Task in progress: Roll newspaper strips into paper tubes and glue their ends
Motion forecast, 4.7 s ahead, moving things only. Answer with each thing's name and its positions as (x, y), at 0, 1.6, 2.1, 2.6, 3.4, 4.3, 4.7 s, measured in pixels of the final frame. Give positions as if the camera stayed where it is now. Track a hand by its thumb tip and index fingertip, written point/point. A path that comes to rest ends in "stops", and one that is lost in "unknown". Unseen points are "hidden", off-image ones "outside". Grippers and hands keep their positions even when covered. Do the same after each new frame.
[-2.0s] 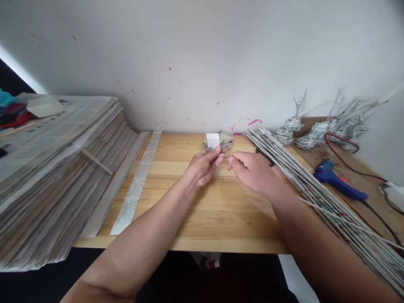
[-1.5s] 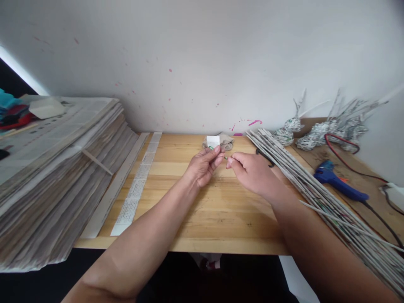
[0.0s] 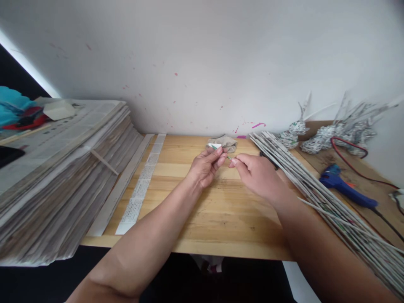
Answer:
rolled newspaper tube: (229, 158) (281, 246) (281, 244) (275, 239) stops
blue hot glue gun: (342, 185) (340, 183) (339, 171) (309, 173) stops
left hand: (222, 149)/(221, 148) (247, 169)/(242, 165) (248, 172)/(244, 166) (252, 174)/(246, 166) stops
right hand: (234, 160)/(233, 169) (348, 195)/(341, 177) (319, 181)/(306, 173) (298, 185)/(294, 191) (293, 182)/(311, 198) (295, 184)/(313, 199) (294, 185)/(307, 198)

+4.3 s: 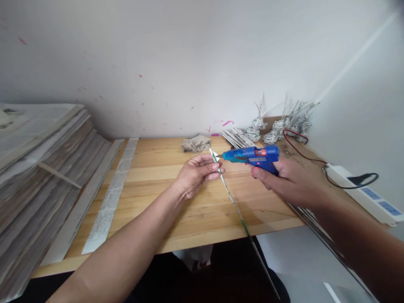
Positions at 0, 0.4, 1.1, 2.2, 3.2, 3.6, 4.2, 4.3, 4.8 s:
rolled newspaper tube: (242, 219) (241, 219) (243, 219) (244, 220) (235, 208) stops
blue hot glue gun: (259, 157) (257, 158) (285, 159) hidden (296, 169) stops
left hand: (221, 165)/(217, 159) (221, 165)/(217, 159) (219, 165)/(215, 159) (219, 164)/(214, 158) (203, 152)/(201, 150) (203, 150)/(200, 151) (198, 145)/(201, 151) (200, 146)/(203, 149) (206, 153)/(207, 149)
right hand: (251, 168)/(266, 178) (250, 169)/(263, 179) (279, 169)/(276, 157) unknown

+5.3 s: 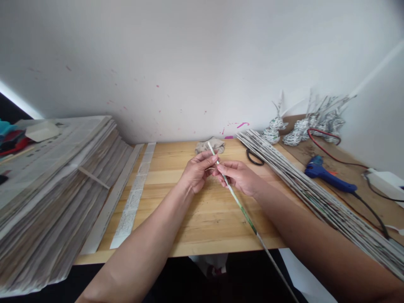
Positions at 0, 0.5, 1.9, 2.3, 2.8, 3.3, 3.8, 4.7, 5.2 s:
rolled newspaper tube: (248, 218) (250, 217) (251, 219) (253, 216) (293, 180) (260, 168) (258, 168) hidden hidden
left hand: (220, 158)/(217, 154) (217, 157)/(214, 154) (211, 153)/(211, 154) (218, 164)/(216, 159) (218, 159)/(216, 159) (215, 158)/(213, 158) (213, 162)/(214, 161) (216, 160)/(214, 163) (210, 152)/(208, 165)
right hand: (217, 166)/(214, 175) (219, 166)/(225, 175) (212, 169)/(213, 178) (224, 185)/(225, 193) (288, 175)/(288, 184) (260, 173)/(261, 167) (264, 172)/(260, 172) (274, 159)/(272, 159) (206, 162)/(206, 168)

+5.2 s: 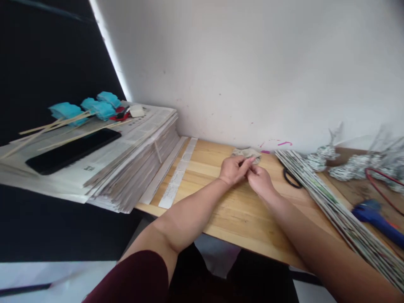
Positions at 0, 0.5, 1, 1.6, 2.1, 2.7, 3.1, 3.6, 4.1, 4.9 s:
long newspaper strip: (179, 171) (179, 171) (194, 162) (202, 203) (225, 207) (226, 206) (247, 218) (263, 226) (265, 238) (245, 218)
left hand: (254, 159)/(247, 170) (221, 149)/(219, 143) (195, 164)/(191, 155) (208, 181)/(208, 181) (219, 188)/(214, 187) (225, 190)/(214, 183) (247, 198)/(238, 185) (253, 188)/(236, 177) (251, 214)/(241, 210) (229, 257)/(228, 256)
right hand: (244, 167)/(241, 173) (242, 166)/(240, 172) (239, 168)/(236, 174) (242, 169)/(238, 173) (264, 156)/(249, 167) (255, 163)/(248, 181) (248, 167)/(244, 174) (248, 175)/(244, 174) (251, 164)/(252, 173) (255, 158)/(254, 164)

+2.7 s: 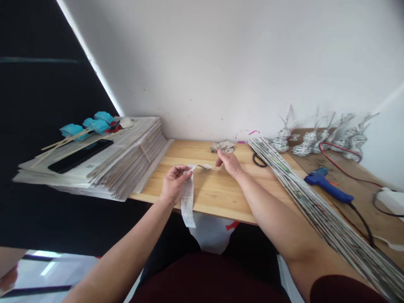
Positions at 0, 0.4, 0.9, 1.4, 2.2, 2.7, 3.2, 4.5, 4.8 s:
long newspaper strip: (188, 180) (203, 187) (217, 192) (216, 198) (213, 193) (214, 189) (217, 187) (215, 182) (214, 180)
left hand: (192, 172)/(186, 169) (209, 175)/(204, 167) (215, 167)/(206, 163) (208, 184)/(206, 185) (210, 230)/(210, 230) (213, 235)/(212, 227) (215, 192)/(217, 196) (221, 147)/(218, 151) (222, 150)/(221, 153)
right hand: (217, 149)/(216, 166) (214, 153)/(212, 160) (211, 159)/(212, 160) (216, 151)/(220, 158) (221, 146)/(222, 151) (220, 148)/(222, 153) (217, 152)/(217, 156) (219, 151)/(221, 159) (218, 151)/(221, 159)

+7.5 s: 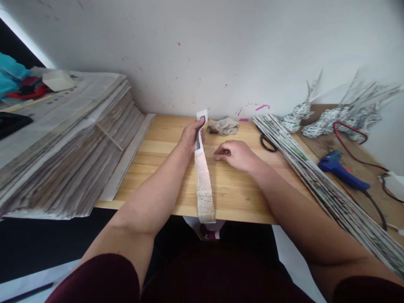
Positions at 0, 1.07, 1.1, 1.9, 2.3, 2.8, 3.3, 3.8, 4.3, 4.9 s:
left hand: (206, 109)/(206, 122) (207, 116)/(205, 123) (207, 116)/(206, 123) (207, 117)/(206, 124) (208, 116)/(207, 124) (210, 116)/(207, 124) (209, 116)/(207, 124) (209, 114)/(207, 125) (210, 115)/(207, 125) (204, 118)/(207, 121)
right hand: (216, 158)/(215, 156) (214, 160)/(217, 155) (214, 160)/(216, 155) (216, 155)/(214, 156) (217, 155)/(214, 157) (224, 158)/(223, 156) (218, 155)/(219, 155) (212, 156)/(216, 155) (211, 156)/(216, 155) (215, 161)/(217, 154)

